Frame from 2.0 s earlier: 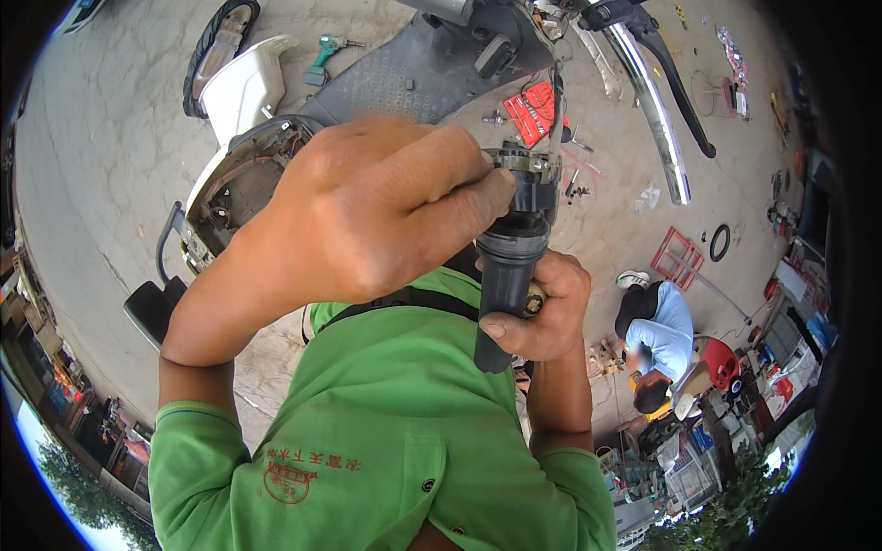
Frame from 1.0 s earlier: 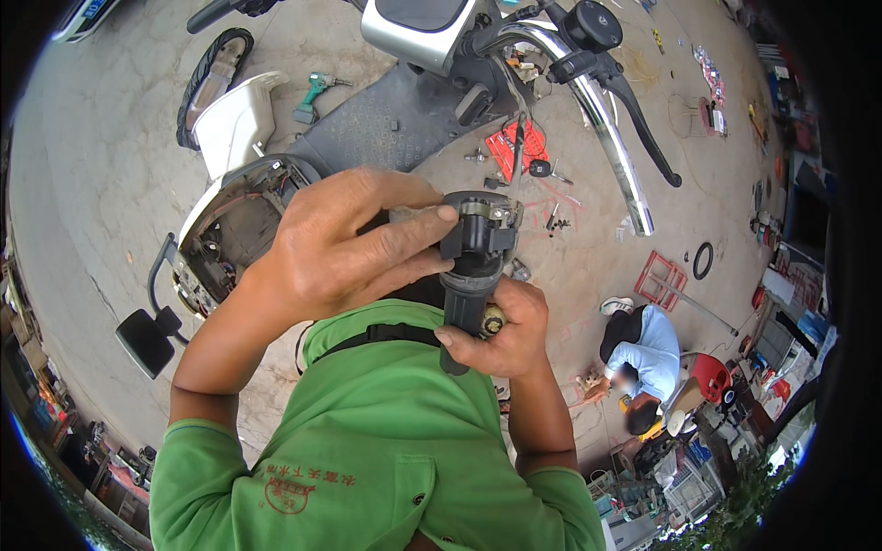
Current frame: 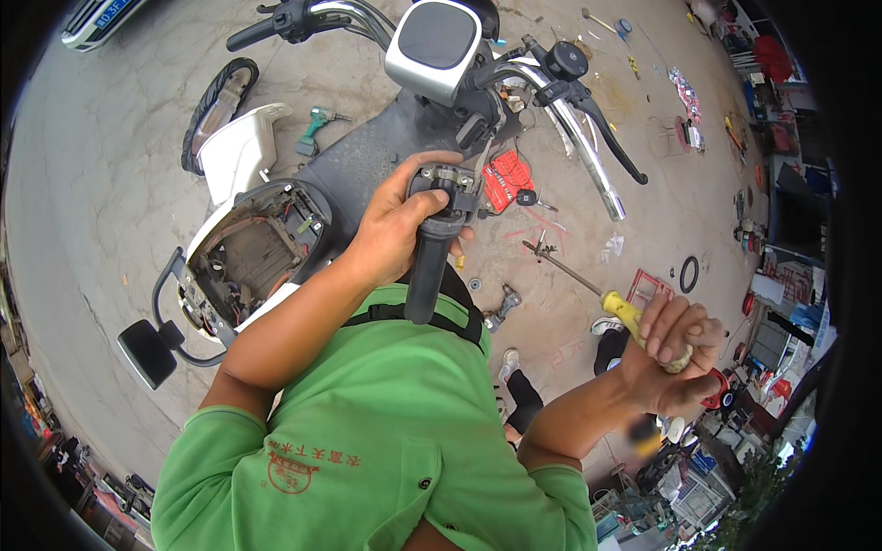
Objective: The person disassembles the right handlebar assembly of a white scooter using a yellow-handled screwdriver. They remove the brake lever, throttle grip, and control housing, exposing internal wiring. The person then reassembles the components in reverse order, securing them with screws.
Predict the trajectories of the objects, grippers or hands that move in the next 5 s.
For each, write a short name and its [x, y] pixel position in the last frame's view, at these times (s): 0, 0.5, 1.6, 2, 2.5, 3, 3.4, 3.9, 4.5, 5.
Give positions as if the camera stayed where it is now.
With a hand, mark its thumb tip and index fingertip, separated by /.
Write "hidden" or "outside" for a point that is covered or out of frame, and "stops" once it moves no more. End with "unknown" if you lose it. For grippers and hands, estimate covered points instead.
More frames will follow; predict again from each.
black throttle grip with switch housing: [436, 234] [435, 226] [438, 218] [413, 191] [416, 201] [412, 207] [411, 213] [408, 213] [403, 224] [407, 223]
yellow-handled screwdriver: [612, 302] [639, 300] [634, 281] [580, 270] [567, 282] [572, 275] [573, 260] [579, 253] [532, 252] [546, 247]
small metal clamp bracket: [448, 175] [456, 172] [461, 165] [430, 148] [430, 156] [424, 153] [420, 155] [416, 154] [417, 169] [420, 167]
left hand: [447, 198]/[463, 162] [446, 193]/[461, 157] [443, 184]/[456, 147] [413, 168]/[420, 132] [409, 174]/[420, 136] [407, 171]/[419, 137] [404, 172]/[415, 141] [405, 171]/[416, 143] [417, 170]/[424, 162] [415, 168]/[422, 158]
right hand: [701, 401]/[685, 343] [754, 463]/[748, 411] [752, 436]/[754, 369] [655, 332]/[641, 314] [617, 345]/[619, 322] [619, 344]/[653, 320] [622, 339]/[675, 298] [626, 318]/[680, 287] [581, 337]/[661, 297] [592, 324]/[663, 280]

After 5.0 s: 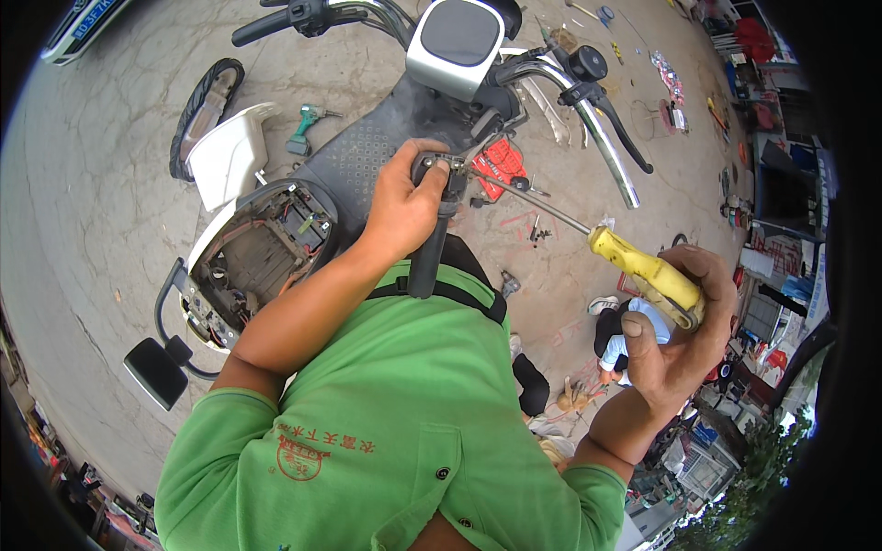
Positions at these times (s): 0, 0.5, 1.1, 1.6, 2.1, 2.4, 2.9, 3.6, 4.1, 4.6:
black throttle grip with switch housing: [437, 219] [436, 215] [434, 216] [430, 216] [432, 219] [434, 218] [448, 220] [449, 221] [414, 195] [461, 207]
yellow-handled screwdriver: [594, 237] [588, 234] [589, 227] [575, 228] [574, 235] [595, 244] [526, 227] [506, 208] [517, 226] [433, 256]
small metal clamp bracket: [446, 163] [448, 159] [448, 161] [438, 161] [443, 164] [443, 164] [468, 173] [464, 177] [431, 150] hidden
left hand: [443, 165]/[447, 154] [439, 160]/[441, 150] [436, 163]/[437, 151] [434, 164]/[436, 153] [437, 166]/[437, 156] [441, 164]/[443, 156] [461, 175]/[464, 160] [461, 179]/[466, 163] [434, 152]/[443, 143] [466, 211]/[473, 183]
right hand: [637, 300]/[689, 260] [644, 287]/[689, 250] [635, 282]/[678, 251] [632, 271]/[663, 243] [613, 285]/[659, 255] [640, 291]/[685, 273] [505, 204]/[513, 199] [493, 196]/[498, 188] [501, 213]/[507, 209] [422, 212]/[423, 213]

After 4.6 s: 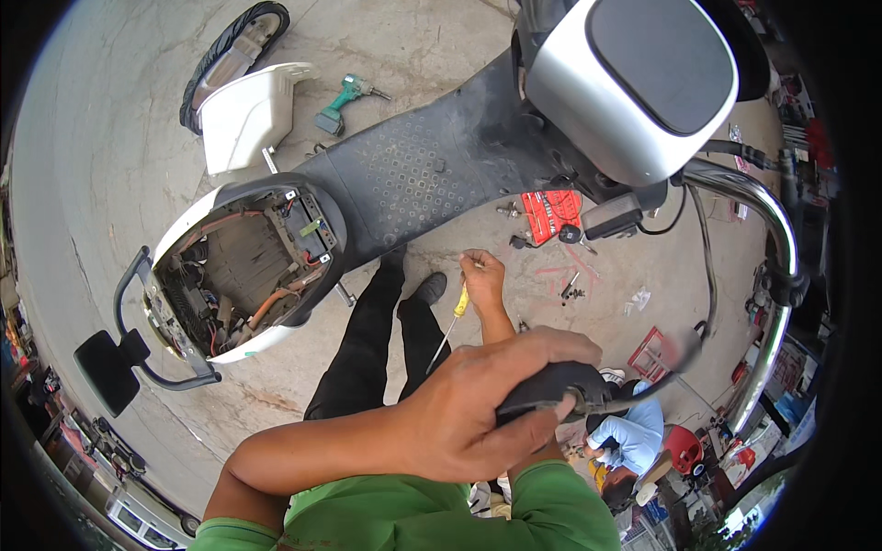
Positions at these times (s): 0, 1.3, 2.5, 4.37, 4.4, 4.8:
black throttle grip with switch housing: [549, 391] [493, 388] [490, 433] [514, 383] [519, 376] [512, 333]
yellow-handled screwdriver: [458, 313] [581, 434] [580, 439] [472, 291] [468, 282] [465, 271]
small metal clamp bracket: hidden [519, 343] [537, 405] [475, 237] [469, 228] [471, 183]
left hand: [553, 401]/[585, 353] [518, 356]/[535, 323] [502, 422]/[547, 330] [487, 403]/[540, 338] [490, 401]/[544, 334] [490, 380]/[536, 300]
right hand: [461, 255]/[461, 255] [550, 402]/[574, 392] [537, 423]/[554, 410] [484, 238]/[481, 237] [476, 229]/[475, 228] [467, 182]/[470, 181]

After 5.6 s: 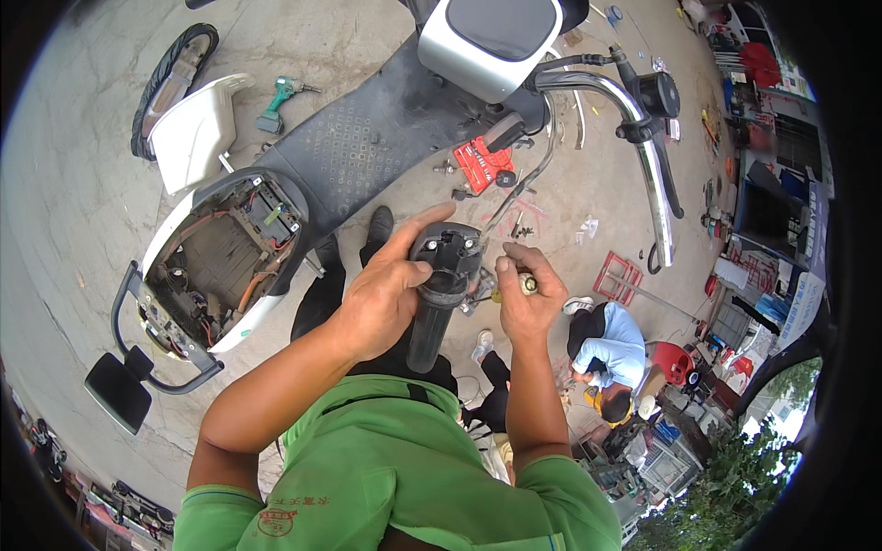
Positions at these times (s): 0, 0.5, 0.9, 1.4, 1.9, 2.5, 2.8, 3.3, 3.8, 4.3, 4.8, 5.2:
black throttle grip with switch housing: [441, 289] [467, 301] [460, 299] [469, 308] [473, 303] [462, 291] [457, 291] [455, 285] [441, 261] [416, 199] [414, 263] [487, 285]
yellow-handled screwdriver: [526, 284] [547, 289] [539, 280] [550, 297] [533, 323] [561, 313] [571, 309] [468, 267] [416, 246] [436, 268] [468, 305] [511, 354]
small black plastic inner cover: [449, 253] [476, 256] [472, 244] [496, 260] [506, 263] [503, 287] [554, 261] [440, 213] [389, 194] [365, 162] stops
left hand: [425, 271]/[452, 213] [448, 262]/[483, 207] [455, 264]/[474, 204] [486, 269]/[486, 211] [479, 262]/[485, 204] [473, 264]/[482, 206] [452, 267]/[471, 199] [443, 246]/[452, 191] [432, 252]/[462, 205] [411, 213]/[445, 163] [387, 226]/[425, 198] [486, 277]/[498, 189]
right hand: [494, 258]/[500, 246] [514, 283]/[516, 262] [505, 281]/[509, 256] [508, 292]/[521, 266] [511, 281]/[530, 287] [498, 316]/[517, 332] [556, 277]/[564, 282] [459, 220]/[460, 220] [397, 199]/[399, 197] [364, 173]/[367, 171] [414, 222]/[417, 217] [462, 352]/[488, 328]

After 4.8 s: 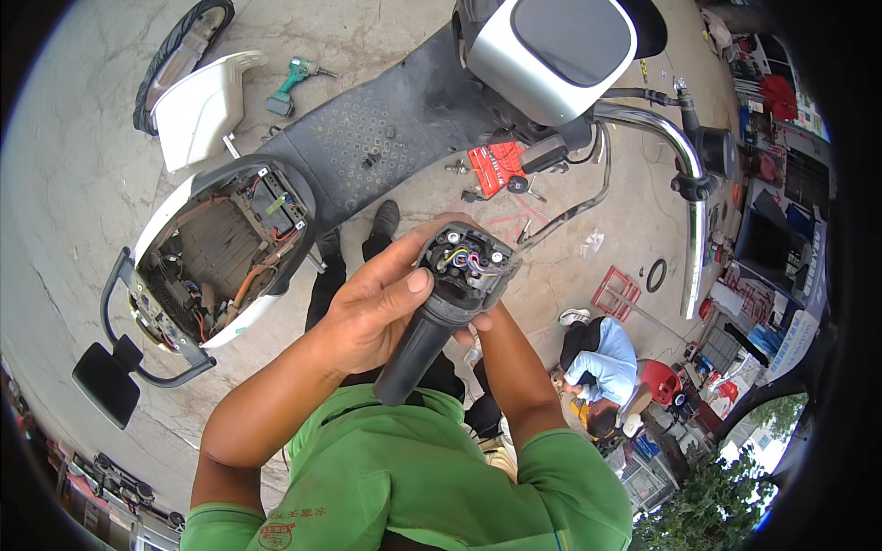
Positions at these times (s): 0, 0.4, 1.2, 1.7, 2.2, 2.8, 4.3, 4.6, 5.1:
black throttle grip with switch housing: [446, 303] [521, 333] [570, 340] [590, 332] [600, 343] [601, 344] [608, 306] [604, 302] [588, 324]
yellow-handled screwdriver: [485, 332] [530, 396] [563, 383] [570, 381] [580, 387] [580, 388] [580, 368] [579, 372] [703, 434]
left hand: [427, 266]/[461, 223] [534, 340]/[549, 232] [642, 279]/[611, 215] [668, 253]/[640, 210] [692, 281]/[645, 208] [687, 290]/[644, 208] [680, 209]/[661, 199] [656, 177]/[657, 203] [624, 170]/[650, 226]
right hand: [431, 231]/[435, 225] [482, 393]/[510, 368] [518, 393]/[544, 370] [522, 385]/[558, 356] [533, 395]/[565, 361] [534, 397]/[566, 366] [541, 352]/[575, 337] [535, 367]/[567, 340] [725, 533]/[728, 506]

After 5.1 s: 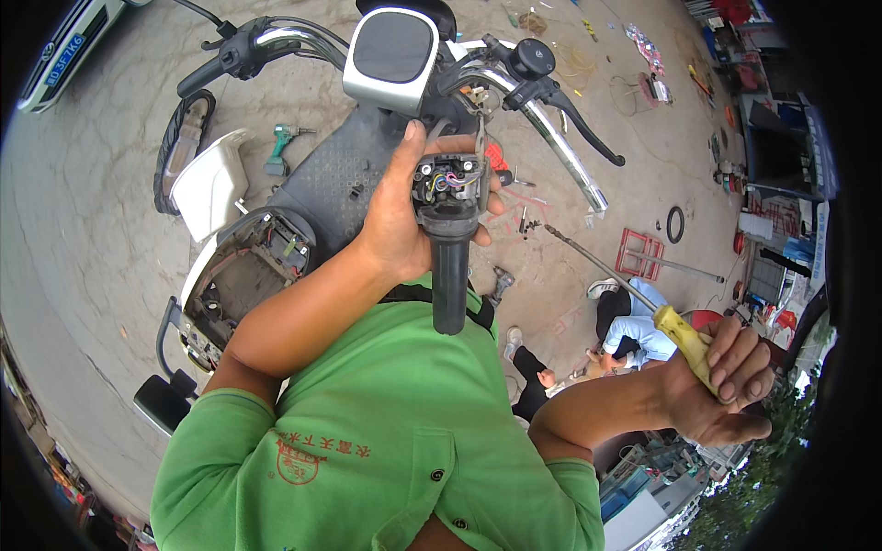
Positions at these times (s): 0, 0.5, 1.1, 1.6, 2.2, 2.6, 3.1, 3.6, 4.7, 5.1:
black throttle grip with switch housing: [449, 229] [441, 232] [444, 231] [450, 233] [431, 211] [439, 210] [428, 206] [431, 213] [433, 219] [434, 221]
yellow-handled screwdriver: [659, 313] [614, 299] [611, 294] [608, 299] [578, 285] [591, 281] [584, 270] [594, 267] [595, 270] [593, 280]
left hand: [403, 121]/[481, 145] [397, 129]/[466, 152] [407, 131]/[471, 154] [417, 139]/[473, 155] [381, 134]/[443, 136] [393, 127]/[454, 135] [373, 121]/[440, 128] [380, 120]/[448, 134] [383, 128]/[449, 141] [387, 131]/[452, 144]
right hand: [754, 433]/[740, 393] [762, 443]/[740, 410] [756, 438]/[738, 397] [762, 408]/[735, 384] [641, 340]/[660, 318] [642, 355]/[696, 318] [652, 359]/[719, 295] [652, 368]/[748, 283] [665, 361]/[750, 285] [644, 387]/[735, 289]

